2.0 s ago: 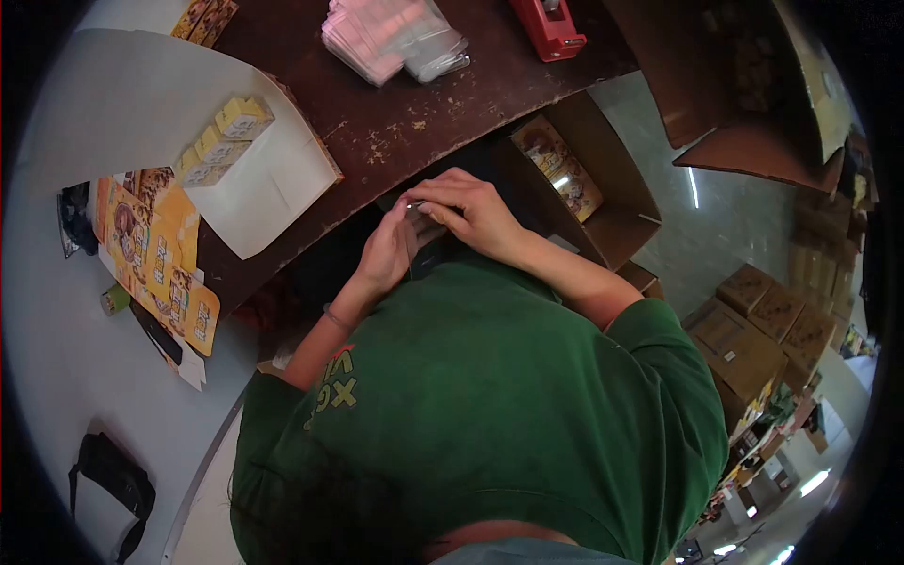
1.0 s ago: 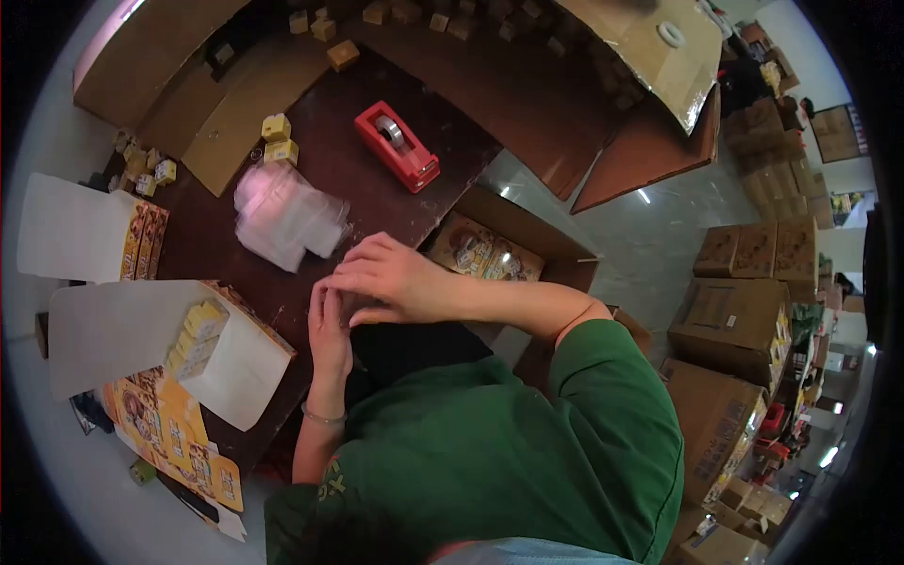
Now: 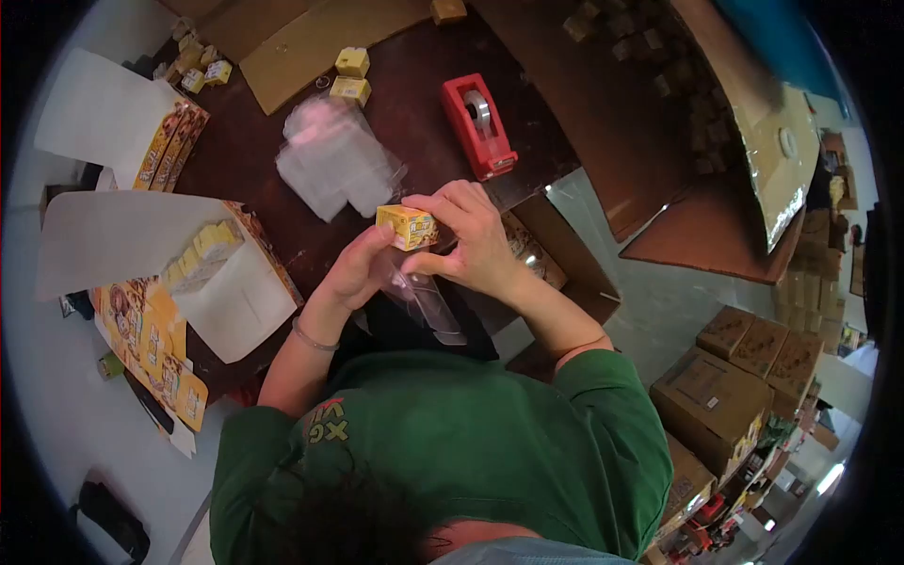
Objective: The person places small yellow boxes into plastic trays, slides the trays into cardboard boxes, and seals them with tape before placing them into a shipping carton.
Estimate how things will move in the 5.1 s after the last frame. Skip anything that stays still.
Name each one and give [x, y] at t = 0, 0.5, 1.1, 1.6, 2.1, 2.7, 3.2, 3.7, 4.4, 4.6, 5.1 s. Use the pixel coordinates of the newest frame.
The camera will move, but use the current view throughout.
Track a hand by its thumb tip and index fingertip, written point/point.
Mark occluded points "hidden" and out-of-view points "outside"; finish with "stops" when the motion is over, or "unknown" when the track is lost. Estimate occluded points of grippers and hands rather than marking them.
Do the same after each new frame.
clear plastic tray box: [418, 294] [374, 303] [330, 297] [359, 316] [414, 243] [417, 250] [419, 244] [398, 254] [377, 262] stops
small yellow-orange printed box: [407, 226] [418, 256] [352, 296] [340, 318] [413, 241] [414, 245] [414, 241] [396, 254] [375, 262] stops
small yellow and white carton: hidden hidden hidden hidden hidden outside outside [420, 187] [431, 201] [446, 209] [386, 236]
left hand: [382, 220]/[421, 222] [315, 258]/[369, 256] [278, 295]/[294, 256] [316, 306]/[330, 261] [422, 262]/[403, 224] [423, 264]/[402, 219] [421, 261]/[403, 215] [406, 269]/[386, 234] [387, 282]/[366, 247] stops
right hand: [405, 267]/[414, 204] [433, 276]/[404, 202] [361, 322]/[364, 262] [377, 340]/[357, 321] [524, 84]/[523, 68] outside outside [424, 199]/[440, 196] [443, 214]/[438, 179] [447, 226]/[456, 197] [383, 254]/[374, 207]

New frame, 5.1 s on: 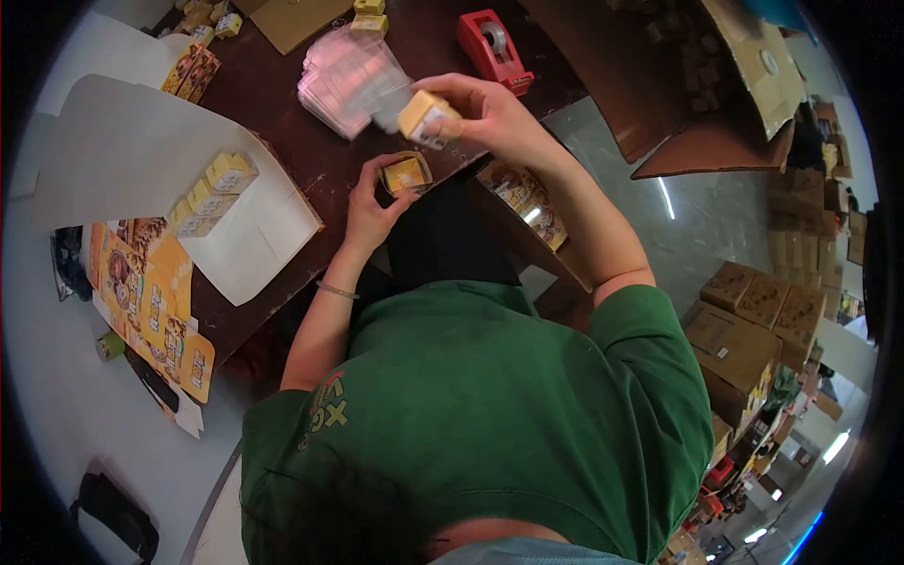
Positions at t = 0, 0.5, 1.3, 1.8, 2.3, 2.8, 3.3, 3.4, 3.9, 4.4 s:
clear plastic tray box: [405, 175] [405, 179] [397, 181] [403, 182] [429, 154] [478, 112] [482, 103] [477, 101] [467, 115] [472, 106]
small yellow and white carton: [428, 119] [404, 176] [396, 178] [402, 183] [429, 153] [478, 109] [482, 100] [477, 100] [467, 113] [472, 106]
left hand: [414, 195]/[392, 160] [418, 198]/[393, 158] [396, 173]/[401, 154] [402, 198]/[394, 156] [410, 169]/[398, 135] [496, 117]/[497, 92] [499, 107]/[502, 84] [496, 103]/[496, 82] [472, 94]/[478, 82] [474, 98]/[475, 70]
right hand: [428, 131]/[414, 97] [409, 162]/[400, 155] [401, 178]/[391, 162] [392, 173]/[400, 160] [428, 176]/[420, 127] [519, 66]/[517, 68] [521, 94]/[516, 100] [522, 103]/[516, 107] [487, 124]/[502, 122] [518, 88]/[534, 57]

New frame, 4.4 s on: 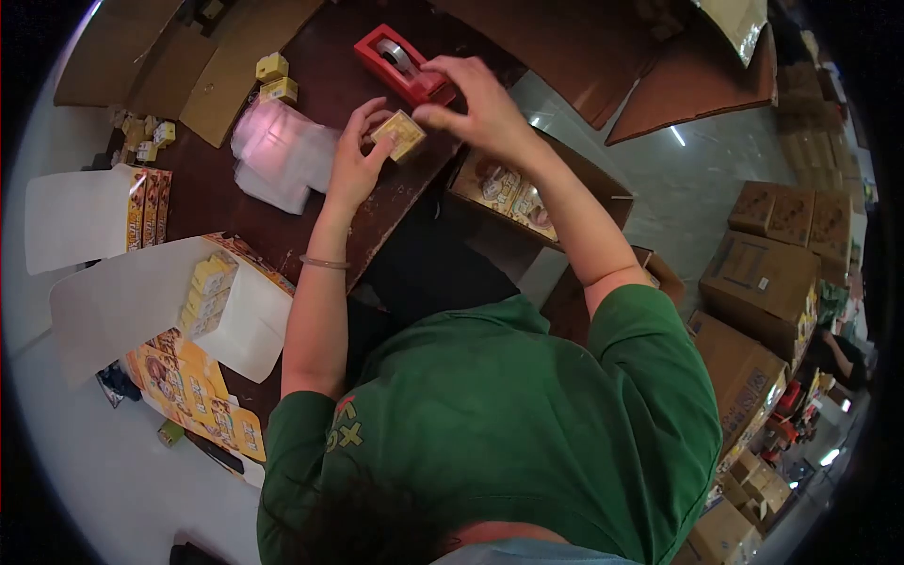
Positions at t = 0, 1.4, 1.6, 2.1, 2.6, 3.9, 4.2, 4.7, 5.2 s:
clear plastic tray box: [400, 136] [399, 196] [282, 261] [218, 258] [210, 267] [213, 259] stops
small yellow-orange printed box: hidden [375, 195] [265, 278] hidden hidden hidden hidden hidden hidden
small yellow and white carton: [400, 136] [413, 202] [291, 252] [215, 259] [207, 268] [208, 257] stops
clear plastic tray box: hidden hidden hidden hidden hidden [337, 146] [328, 193] [339, 325] [370, 338]
left hand: [392, 133]/[384, 100] [351, 191]/[378, 179] [287, 316]/[267, 302] [305, 332]/[291, 327] [308, 335]/[290, 327] [312, 178]/[284, 150] [302, 199]/[284, 162] [333, 331]/[351, 269] [358, 323]/[368, 291]
right hand: [420, 113]/[429, 67] [406, 227]/[392, 179] [293, 283]/[272, 232] [230, 263]/[190, 258] [225, 271]/[199, 273] [347, 133]/[362, 96] [333, 145]/[333, 151] [351, 302]/[353, 294] [368, 326]/[360, 315]

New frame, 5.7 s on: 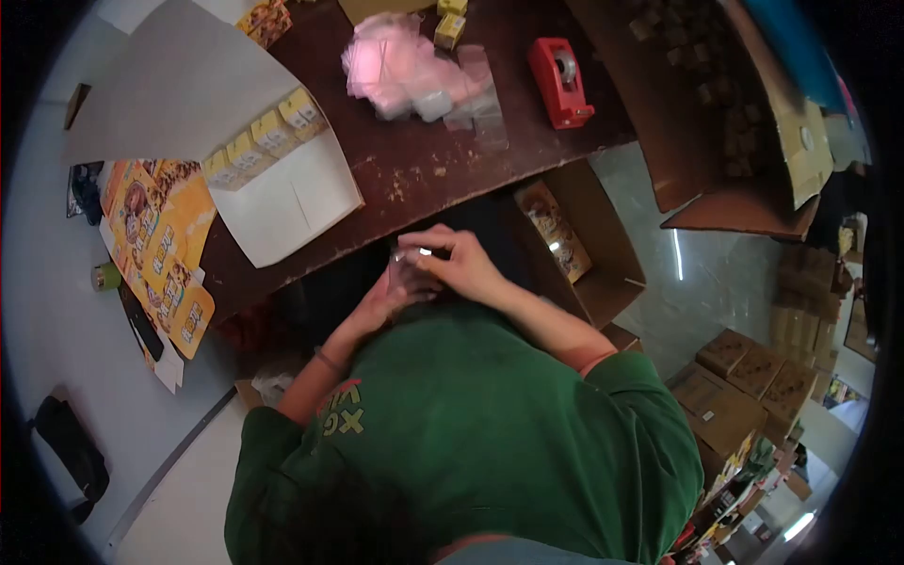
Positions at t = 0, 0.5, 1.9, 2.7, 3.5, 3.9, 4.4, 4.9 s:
clear plastic tray box: [415, 274] [431, 238] [469, 193] [435, 152] [450, 194] [465, 178] [448, 92] [477, 87]
small yellow-orange printed box: hidden hidden [449, 143] [463, 149] [425, 190] [456, 183] [443, 110] [463, 101]
left hand: [407, 280]/[422, 249] [443, 224]/[427, 175] [442, 124]/[475, 144] [355, 136]/[384, 116] [387, 160]/[427, 140] [437, 191]/[427, 133] [412, 65]/[450, 67] [436, 60]/[476, 58]
right hand: [416, 261]/[405, 242] [443, 213]/[428, 188] [467, 154]/[460, 103] [470, 178]/[490, 111] [461, 219]/[447, 197] [503, 169]/[472, 167] [531, 16]/outside [475, 113]/[493, 64]

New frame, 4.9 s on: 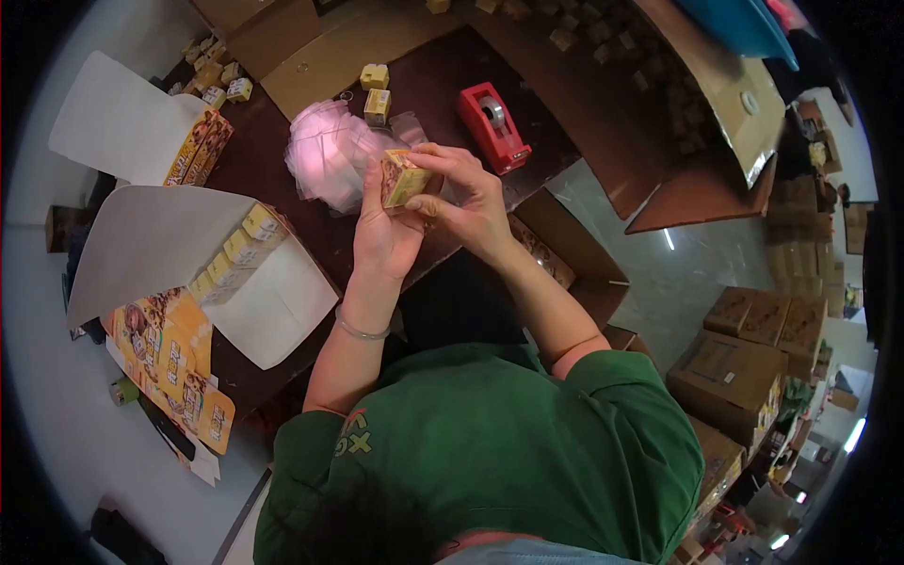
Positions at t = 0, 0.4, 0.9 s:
clear plastic tray box: [407, 181] [478, 237] [514, 303]
small yellow-orange printed box: [404, 179] [464, 243] [509, 302]
left hand: [364, 163]/[401, 147] [474, 260]/[464, 204] [500, 264]/[512, 248]
right hand: [410, 209]/[414, 158] [525, 231]/[508, 215] [543, 321]/[532, 295]

